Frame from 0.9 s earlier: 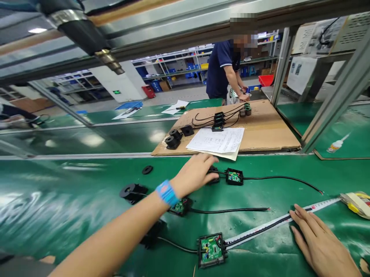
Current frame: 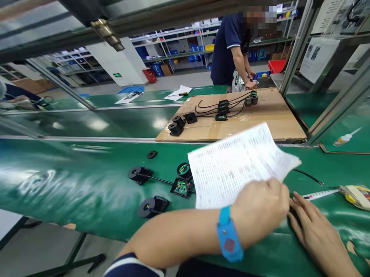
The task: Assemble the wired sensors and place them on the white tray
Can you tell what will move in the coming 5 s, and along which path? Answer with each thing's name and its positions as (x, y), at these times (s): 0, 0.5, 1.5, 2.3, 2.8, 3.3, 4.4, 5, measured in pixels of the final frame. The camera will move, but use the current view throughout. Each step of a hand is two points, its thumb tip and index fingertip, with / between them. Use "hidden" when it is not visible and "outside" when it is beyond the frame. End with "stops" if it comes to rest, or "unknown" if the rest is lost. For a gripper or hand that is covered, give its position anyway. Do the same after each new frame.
stack of printed paper forms: (237, 168) (249, 208) (241, 227) (249, 203) (249, 202) (251, 201) (251, 205) (250, 207)
left hand: (275, 189)/(274, 189) outside outside (273, 273)/(284, 233) outside/(284, 233) outside/(284, 233) outside/(286, 235) outside/(286, 234)
right hand: (291, 215)/(288, 200) (295, 216)/(286, 203) (289, 245)/(289, 200) (296, 213)/(288, 199) (296, 214)/(288, 200) (299, 213)/(289, 200) stops

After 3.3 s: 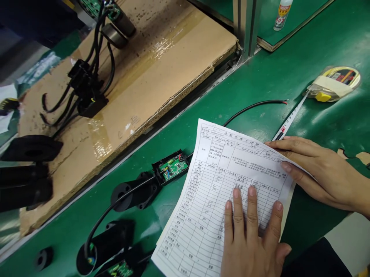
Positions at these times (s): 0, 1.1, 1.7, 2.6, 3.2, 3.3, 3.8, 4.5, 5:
stack of printed paper forms: (225, 196) (229, 200) (229, 204) (229, 194) (229, 197) (231, 194) (226, 220) (233, 219) (262, 194)
left hand: (291, 244)/(280, 201) (291, 245)/(283, 202) (291, 249)/(283, 202) (294, 226)/(257, 171) (282, 213)/(258, 172) (274, 203)/(259, 170) (298, 227)/(266, 179) (304, 223)/(269, 177) (299, 246)/(256, 184)
right hand: (285, 166)/(266, 157) (285, 164)/(267, 153) (285, 163)/(263, 153) (286, 168)/(265, 150) (285, 169)/(266, 153) (284, 167)/(266, 153) (285, 163)/(267, 152) (283, 151)/(274, 137) (308, 84)/(299, 90)

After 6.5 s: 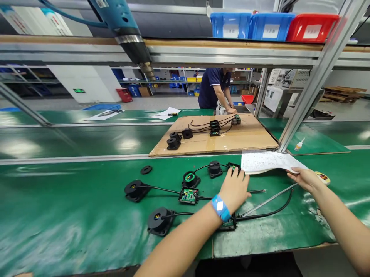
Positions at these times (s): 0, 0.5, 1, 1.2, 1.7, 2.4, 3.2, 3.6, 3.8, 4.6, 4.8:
stack of printed paper forms: (272, 162) (273, 160) (259, 173) stops
black wired sensor with circuit box: (227, 223) (227, 223) (227, 223) (227, 223) (227, 223) (227, 223) (227, 223) (227, 223) (225, 218) (228, 215) (229, 204)
black wired sensor with exposed round board: (234, 168) (241, 180) (240, 173) stops
left hand: (253, 196)/(250, 176) (244, 193)/(247, 179) (249, 177)/(246, 161) (221, 170)/(219, 164) (208, 218)/(207, 204) (229, 237)/(222, 207) (196, 181)/(195, 169) (159, 214)/(160, 203) (161, 222)/(161, 205) (167, 225)/(161, 213) (170, 225)/(163, 213)
right hand: (292, 163)/(290, 163) (289, 163)/(287, 162) (285, 175)/(292, 162) (290, 182)/(291, 171) (250, 217)/(248, 216) (250, 222)/(246, 215) (240, 184)/(237, 172) (233, 239)/(224, 210) (227, 220)/(223, 210) (228, 209)/(227, 209) (232, 198)/(228, 196)

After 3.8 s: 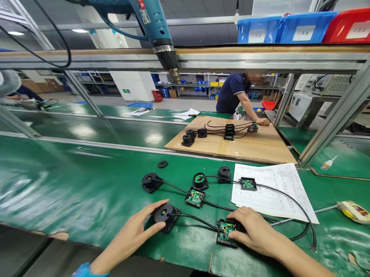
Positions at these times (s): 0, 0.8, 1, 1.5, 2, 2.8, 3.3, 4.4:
black wired sensor with circuit box: (228, 232) (231, 228) (234, 217) (269, 226) (280, 240) (324, 253) (303, 244) (310, 246)
yellow tape measure: (355, 212) (355, 212) (355, 212) (355, 212) (355, 212) (369, 210) (365, 207) (356, 205)
left hand: (165, 219)/(169, 202) (171, 224)/(167, 209) (174, 225)/(169, 210) (202, 238)/(197, 219) (204, 239)/(200, 221) outside/(260, 236) (268, 269)/(263, 225) (277, 241)/(270, 252)
right hand: (231, 235)/(227, 222) (233, 222)/(232, 221) (238, 211)/(234, 208) (279, 225)/(266, 214) (284, 235)/(269, 222) (305, 230)/(295, 226) (279, 223)/(282, 229) (287, 236)/(278, 220)

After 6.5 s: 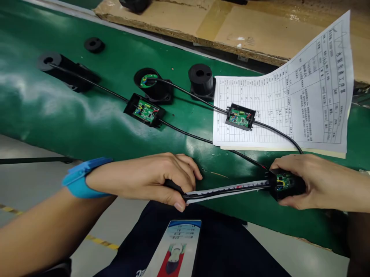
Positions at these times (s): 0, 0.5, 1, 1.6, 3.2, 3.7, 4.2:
yellow tape measure: (231, 190) (228, 188) outside outside (229, 186) (233, 180) (231, 180)
left hand: (184, 210)/(181, 213) (193, 208)/(181, 213) unknown

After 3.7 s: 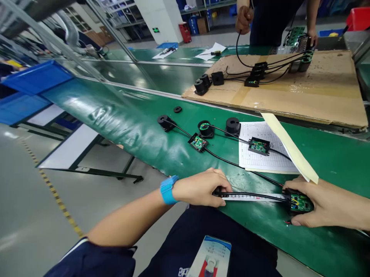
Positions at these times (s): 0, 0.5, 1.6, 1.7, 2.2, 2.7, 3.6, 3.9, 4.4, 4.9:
black wired sensor with circuit box: (299, 202) (297, 201) (296, 199) (297, 200) (300, 200) (298, 199) (246, 171) (245, 171) (248, 169) (242, 174)
yellow tape measure: (254, 199) (252, 197) (250, 202) outside outside outside outside stops
left hand: (223, 206)/(232, 197) (226, 198)/(227, 198) (226, 197)/(226, 200) (227, 198)/(225, 200) (228, 201)/(226, 198) (229, 201)/(229, 195) (205, 164)/(210, 148) (235, 180)/(236, 156) (224, 170)/(219, 145) (219, 191)/(221, 175)
right hand: (295, 219)/(282, 188) (293, 221)/(298, 204) (295, 222)/(300, 205) (296, 223)/(299, 204) (299, 225)/(302, 203) (299, 222)/(292, 197) (250, 161)/(249, 161) (249, 160)/(248, 160) (249, 160)/(249, 161) (241, 175)/(244, 164)

